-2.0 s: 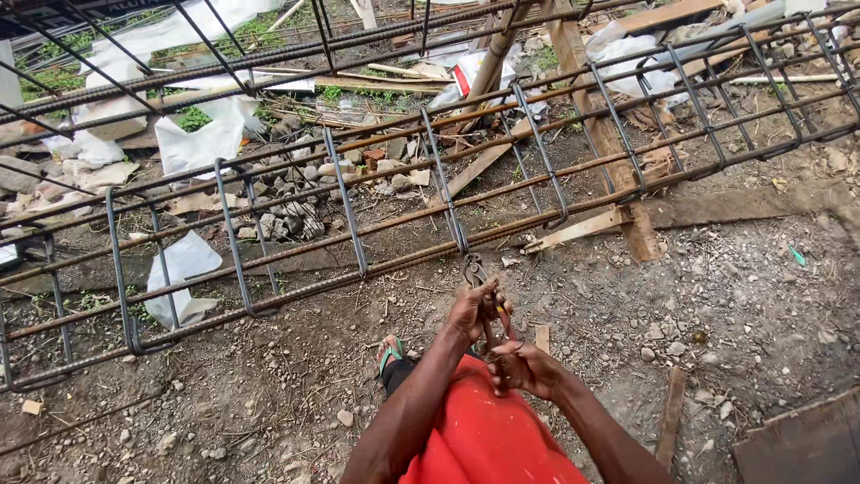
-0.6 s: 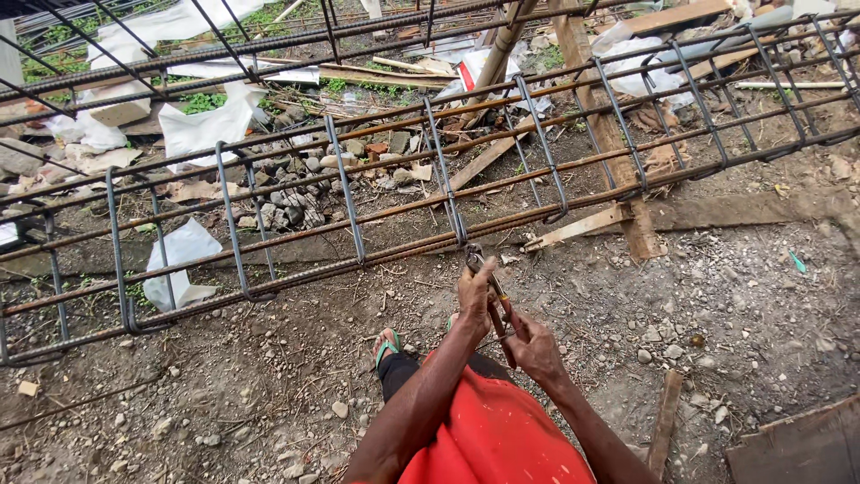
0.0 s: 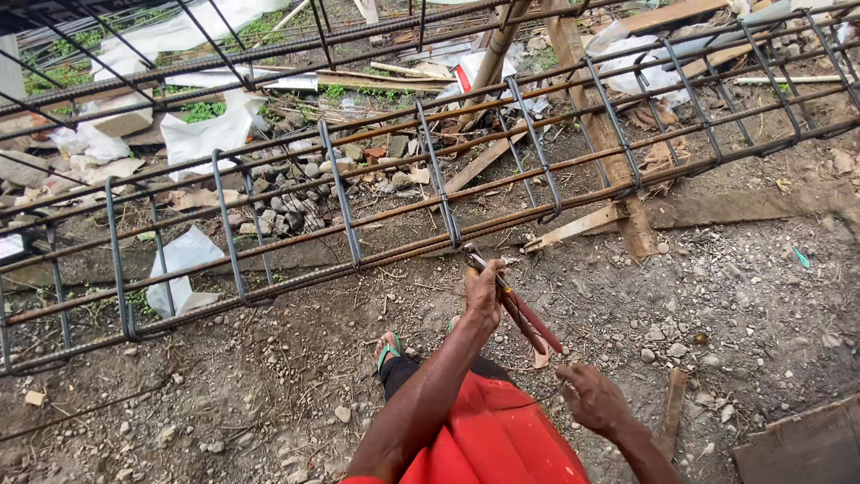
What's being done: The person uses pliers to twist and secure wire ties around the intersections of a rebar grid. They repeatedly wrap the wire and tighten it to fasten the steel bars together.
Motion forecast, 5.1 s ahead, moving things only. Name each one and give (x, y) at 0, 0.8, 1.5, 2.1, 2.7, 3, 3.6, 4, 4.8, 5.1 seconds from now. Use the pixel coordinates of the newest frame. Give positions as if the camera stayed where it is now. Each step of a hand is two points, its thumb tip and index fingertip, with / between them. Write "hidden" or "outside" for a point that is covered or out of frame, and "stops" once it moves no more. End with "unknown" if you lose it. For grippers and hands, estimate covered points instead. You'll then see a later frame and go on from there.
red-handled pliers: (508, 298) (492, 300) (505, 300) (509, 285) (517, 274) (511, 286) (504, 293) (513, 287) (501, 284) (500, 299)
length of thin tie wire: (544, 350) (608, 402) (579, 414) (495, 323) (494, 326) (491, 315) (511, 323) (523, 327) (521, 368) (520, 385)
left hand: (500, 261)/(488, 267) (494, 270)/(479, 274) (501, 261)/(490, 269) (468, 265)/(482, 281) (471, 269)/(483, 280) (470, 261)/(482, 272) (501, 254)/(505, 269) (494, 247)/(501, 254) (499, 254)/(498, 267) (493, 257)/(507, 258)
right hand: (560, 388)/(554, 371) (654, 355)/(655, 383) (501, 323)/(503, 320) (517, 303)/(516, 302) (524, 288)/(525, 293) (515, 295)/(517, 307) (513, 330)/(508, 310) (534, 315)/(514, 308) (519, 319)/(520, 322) (518, 331)/(496, 322)

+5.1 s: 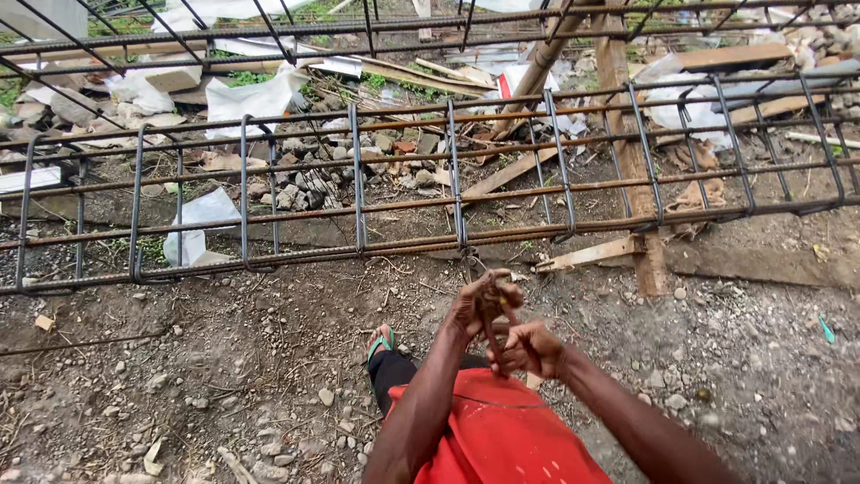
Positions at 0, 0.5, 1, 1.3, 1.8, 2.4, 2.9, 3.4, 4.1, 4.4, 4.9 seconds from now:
red-handled pliers: (492, 312) (486, 310) (528, 291) (549, 281) (668, 279) (512, 294) (475, 309) (441, 347) (528, 369) (408, 315) (389, 267)
length of thin tie wire: (494, 402) (490, 396) (490, 383) (535, 399) (549, 394) (493, 297) (458, 313) (370, 299) (340, 276) (328, 266) (363, 249)
left hand: (491, 268)/(507, 272) (499, 274)/(498, 289) (512, 254)/(507, 240) (556, 242)/(566, 232) (515, 230)/(520, 221) (389, 232)/(400, 224) (334, 222)/(343, 223) (316, 192)/(326, 193) (260, 168)/(277, 166) (298, 192)/(319, 198) (350, 208)/(364, 215)
right hand: (503, 347)/(484, 334) (482, 342)/(482, 348) (514, 327)/(516, 327) (526, 280)/(521, 285) (656, 257)/(649, 247) (481, 300)/(487, 304) (452, 316)/(451, 317) (437, 354)/(393, 323) (511, 346)/(475, 332) (378, 319)/(374, 322) (374, 267)/(376, 264)

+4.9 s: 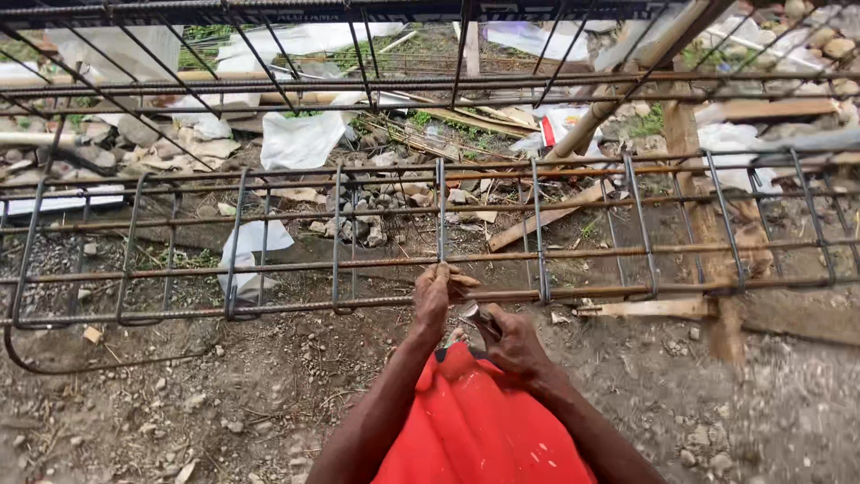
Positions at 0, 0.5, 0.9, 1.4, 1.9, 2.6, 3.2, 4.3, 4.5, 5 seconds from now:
red-handled pliers: (489, 328) (503, 307) (509, 325) (458, 269) (464, 273) (467, 268) (473, 272) (482, 296) stops
length of thin tie wire: (460, 307) (451, 270) (429, 270) (437, 263) (438, 255) (440, 255) (443, 261) stops
left hand: (444, 263)/(457, 271) (440, 248)/(448, 269) (428, 251)/(429, 264) (441, 239)/(440, 247) (430, 223)/(432, 235) (428, 228)/(433, 243) (435, 238)/(435, 250) (443, 229)/(444, 229) (446, 231)/(446, 231) (451, 224)/(444, 211)
right hand: (474, 326)/(477, 324) (494, 312)/(497, 311) (499, 334)/(489, 325) (446, 271)/(445, 274) (457, 280)/(458, 280) (457, 272)/(452, 281) (465, 277)/(461, 283) (454, 282)/(453, 283) (456, 282)/(457, 282) (453, 274)/(449, 274)

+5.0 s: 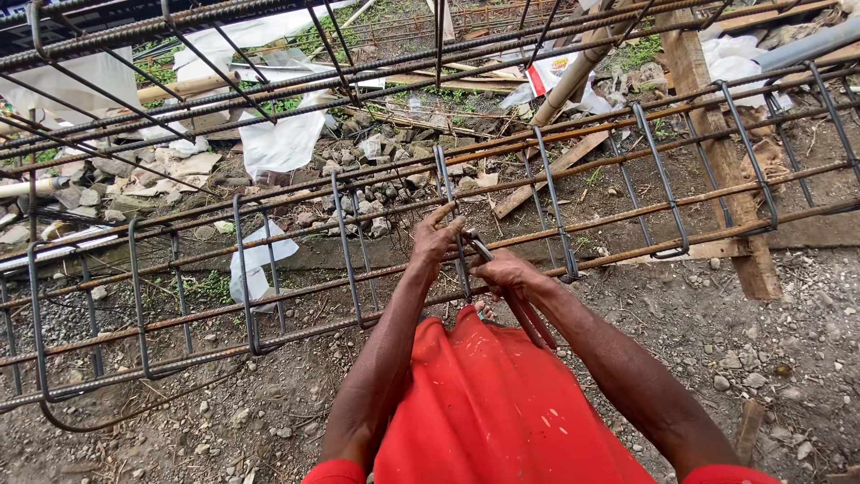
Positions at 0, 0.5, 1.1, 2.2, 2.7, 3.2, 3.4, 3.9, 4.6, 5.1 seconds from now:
red-handled pliers: (508, 288) (507, 281) (502, 283) (498, 260) stops
length of thin tie wire: (464, 263) (464, 258) (462, 258) (554, 293) (556, 296) (557, 297) (556, 295) (556, 302) (557, 305) (559, 310)
left hand: (463, 218)/(452, 205) (455, 225)/(457, 222) (454, 228)/(453, 228) (446, 253)/(440, 258) (460, 269)/(457, 255) (456, 261)/(451, 257) (449, 264)/(448, 261) (445, 249)/(445, 234) (460, 241)/(456, 246) (457, 256)/(462, 251)
right hand: (475, 271)/(470, 271) (475, 271)/(478, 271) (475, 274)/(474, 272) (469, 257)/(471, 248) (469, 252)/(473, 246) (465, 255)/(472, 242) (467, 256)/(473, 246) (469, 257)/(472, 251) (468, 253)/(471, 257) (469, 256)/(476, 249)

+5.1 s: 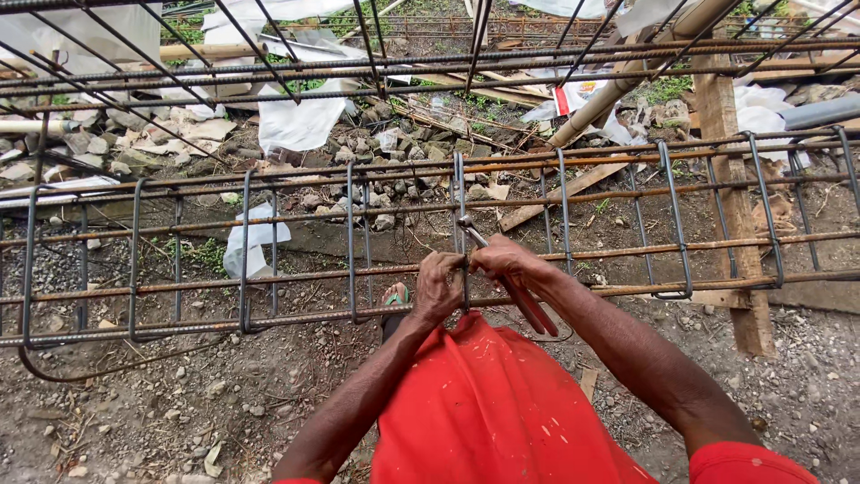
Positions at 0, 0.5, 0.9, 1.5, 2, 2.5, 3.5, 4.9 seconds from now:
red-handled pliers: (505, 274) (486, 261) (487, 237) (508, 294) (513, 245) (532, 239) (517, 243) (537, 268)
length of thin tie wire: (554, 336) (550, 331) (547, 327) (555, 358) (533, 335) (444, 276) (432, 276) (409, 247)
left hand: (460, 266)/(466, 262) (466, 266)/(441, 252) (467, 268)/(461, 262) (463, 267)/(466, 266) (466, 265)/(464, 265) (443, 236)/(450, 246) (442, 197)/(444, 213) (531, 275)/(523, 224)
right hand: (472, 268)/(480, 262) (469, 273)/(469, 274) (465, 242)/(468, 237) (477, 280)/(476, 281) (494, 209)/(488, 233) (530, 258)/(523, 219) (532, 256)/(517, 240) (539, 284)/(529, 286)

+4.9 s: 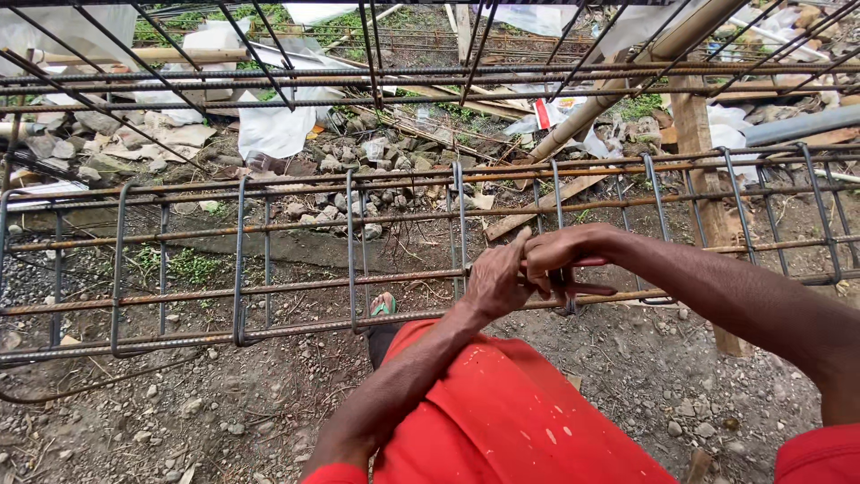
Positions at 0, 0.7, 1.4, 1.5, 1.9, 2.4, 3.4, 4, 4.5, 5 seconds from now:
red-handled pliers: (542, 274) (533, 261) (536, 249) (538, 247) (535, 247) (543, 252) stops
left hand: (535, 281)/(527, 231) (526, 279)/(522, 268) (537, 246)/(538, 234) (534, 246)/(534, 236) (535, 261)/(536, 239) (528, 251)/(541, 230) (541, 254)/(535, 248) (535, 259)/(540, 239) (547, 258)/(538, 249) (552, 259)/(545, 245)
right hand: (546, 289)/(534, 292) (569, 273)/(534, 248) (568, 259)/(590, 260) (566, 261)/(594, 260) (568, 241)/(544, 221) (578, 262)/(584, 265) (566, 247)/(563, 242) (568, 242)/(550, 222) (578, 257)/(572, 243) (575, 255)/(560, 240)

